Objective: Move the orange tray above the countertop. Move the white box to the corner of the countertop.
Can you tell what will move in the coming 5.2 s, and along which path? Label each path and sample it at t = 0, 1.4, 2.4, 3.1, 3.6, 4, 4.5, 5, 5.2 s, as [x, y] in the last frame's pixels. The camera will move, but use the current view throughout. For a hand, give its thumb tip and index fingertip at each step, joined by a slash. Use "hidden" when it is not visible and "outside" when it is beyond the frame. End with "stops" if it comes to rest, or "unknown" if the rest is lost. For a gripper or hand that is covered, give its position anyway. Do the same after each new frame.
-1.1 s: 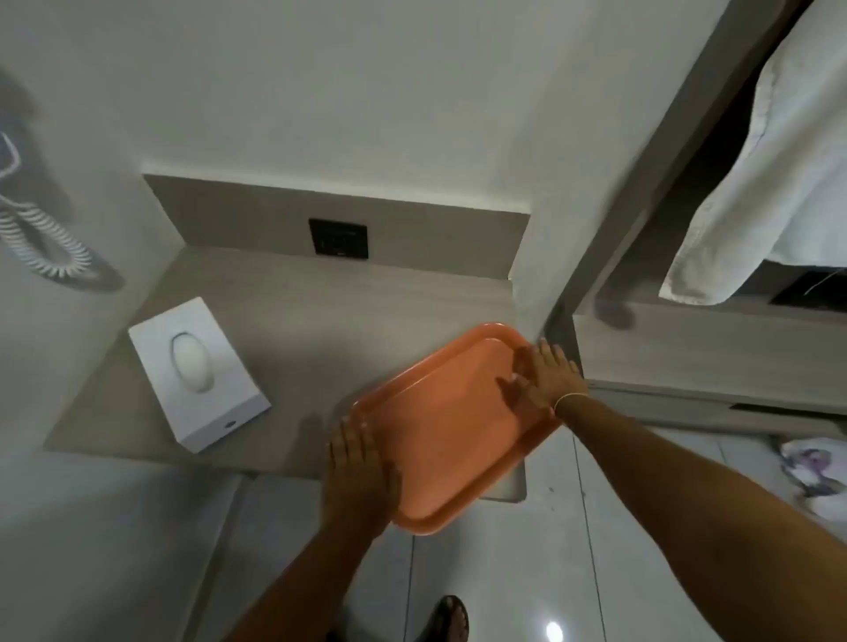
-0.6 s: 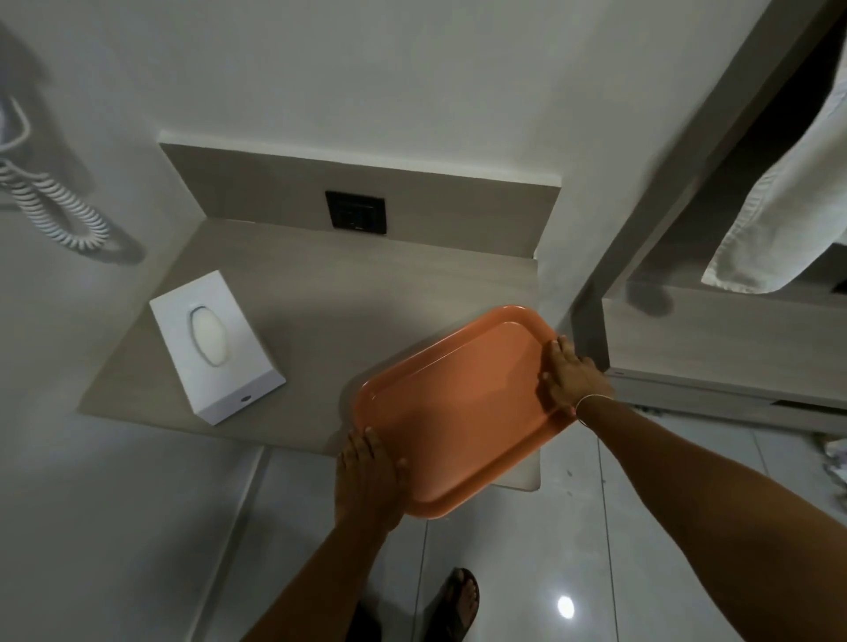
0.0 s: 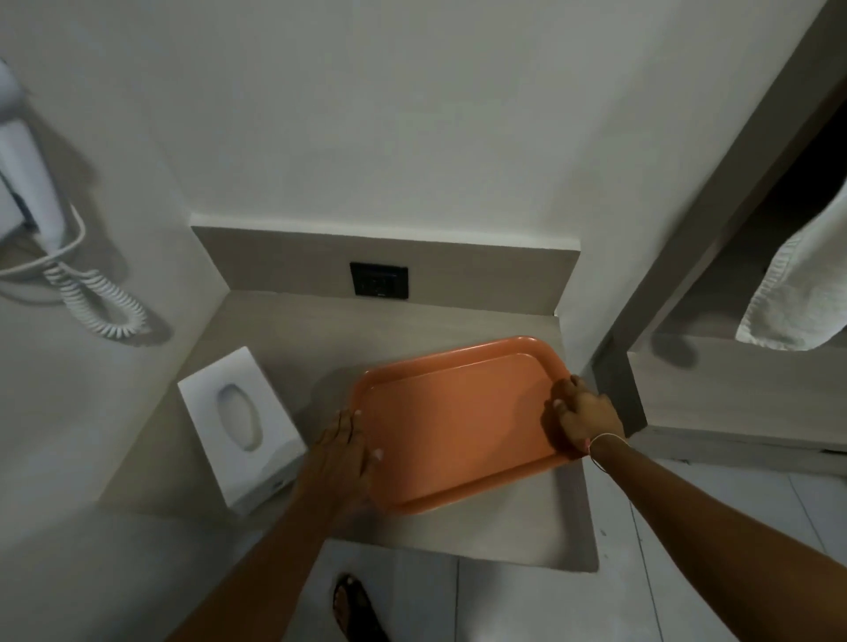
orange plastic tray: [463, 424] [405, 354] [406, 346] stops
white tissue box: [242, 426] [242, 426] [242, 426] [247, 424] [247, 391] [242, 345] [236, 337] [236, 338] [225, 326]
left hand: [383, 442]/[355, 411] [376, 411]/[355, 374] [280, 400]/[260, 372] [229, 452]/[199, 427] [212, 410]/[201, 379] [199, 352]/[203, 323] [196, 364]/[184, 337] [186, 450]/[174, 438] [186, 457]/[173, 435]
right hand: [557, 399]/[565, 385] [422, 414]/[439, 376] [340, 400]/[350, 358] [255, 426]/[253, 386] [245, 399]/[258, 358] [232, 352]/[258, 321] [222, 350]/[244, 318] [250, 428]/[240, 383] [227, 408]/[224, 369]

